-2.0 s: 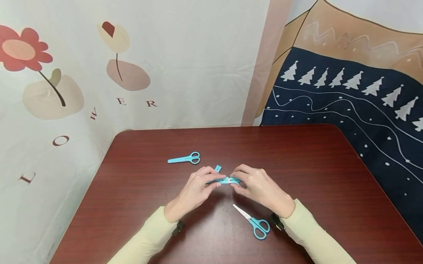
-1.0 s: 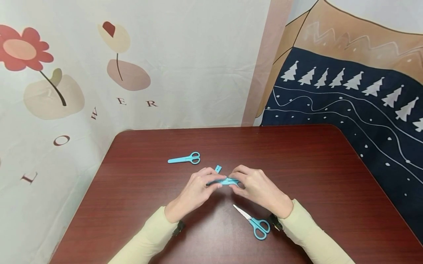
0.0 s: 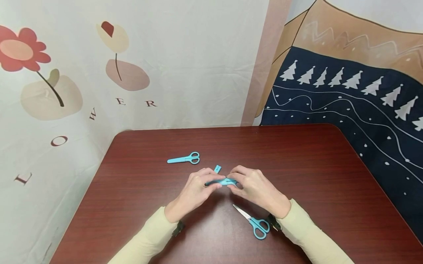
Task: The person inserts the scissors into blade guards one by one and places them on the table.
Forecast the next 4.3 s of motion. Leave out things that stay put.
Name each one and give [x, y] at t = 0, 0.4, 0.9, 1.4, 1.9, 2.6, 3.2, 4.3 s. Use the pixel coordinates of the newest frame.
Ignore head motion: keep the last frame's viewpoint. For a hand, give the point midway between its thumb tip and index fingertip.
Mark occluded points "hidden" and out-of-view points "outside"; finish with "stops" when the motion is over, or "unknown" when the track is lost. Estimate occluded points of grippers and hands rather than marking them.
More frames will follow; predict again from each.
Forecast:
light blue scissors: [230, 182] [230, 182] [231, 183] [228, 184] [223, 182] [198, 178] [191, 171] [190, 174]
light blue blade guard: [218, 182] [217, 182] [217, 183] [214, 184] [206, 181] [183, 179] [177, 172] [179, 174]
left hand: [217, 183] [217, 182] [217, 185] [215, 187] [204, 185] [180, 182] [174, 175] [174, 176]
right hand: [223, 185] [223, 185] [225, 185] [221, 186] [226, 180] [239, 175] [244, 179] [245, 180]

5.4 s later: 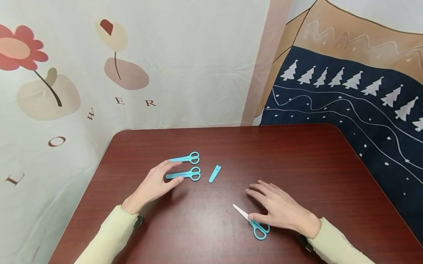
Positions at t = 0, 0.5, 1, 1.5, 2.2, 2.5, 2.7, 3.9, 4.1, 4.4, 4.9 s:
light blue scissors: [254, 224] [253, 222] [250, 216] [250, 214] [254, 200] [257, 195] [257, 194] [261, 188] stops
left hand: [176, 171] [175, 172] [174, 175] [174, 175] [187, 171] [197, 169] [201, 169] [213, 168] [212, 169] [211, 171] [209, 172]
right hand: [242, 204] [240, 214] [243, 212] [248, 217] [249, 201] [253, 199] [252, 198] [256, 192] stops

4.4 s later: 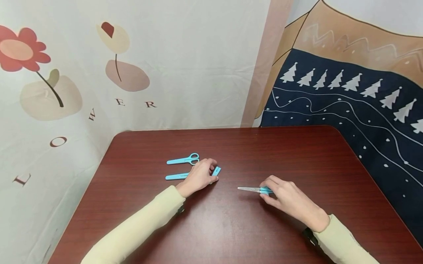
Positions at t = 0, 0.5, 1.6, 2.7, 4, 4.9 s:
light blue scissors: [261, 190] [261, 191] [260, 187] [250, 183] [243, 183] [237, 182]
light blue blade guard: [216, 172] [216, 171] [217, 172] [216, 179] stops
left hand: [211, 172] [209, 173] [213, 174] [212, 181] stops
right hand: [256, 193] [256, 194] [255, 190] [245, 186] [238, 186] [232, 185]

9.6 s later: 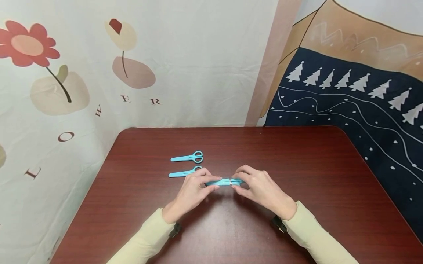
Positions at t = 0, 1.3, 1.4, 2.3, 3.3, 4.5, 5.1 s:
light blue scissors: [235, 182] [235, 183] [235, 183] [233, 183] [233, 184] [226, 186] [212, 187]
light blue blade guard: [219, 183] [220, 183] [220, 183] [222, 182] [218, 184] [209, 185] [194, 187]
left hand: [214, 185] [215, 185] [215, 185] [217, 185] [216, 186] [204, 188] [190, 189]
right hand: [227, 186] [226, 186] [226, 186] [225, 185] [225, 187] [226, 183] [245, 176]

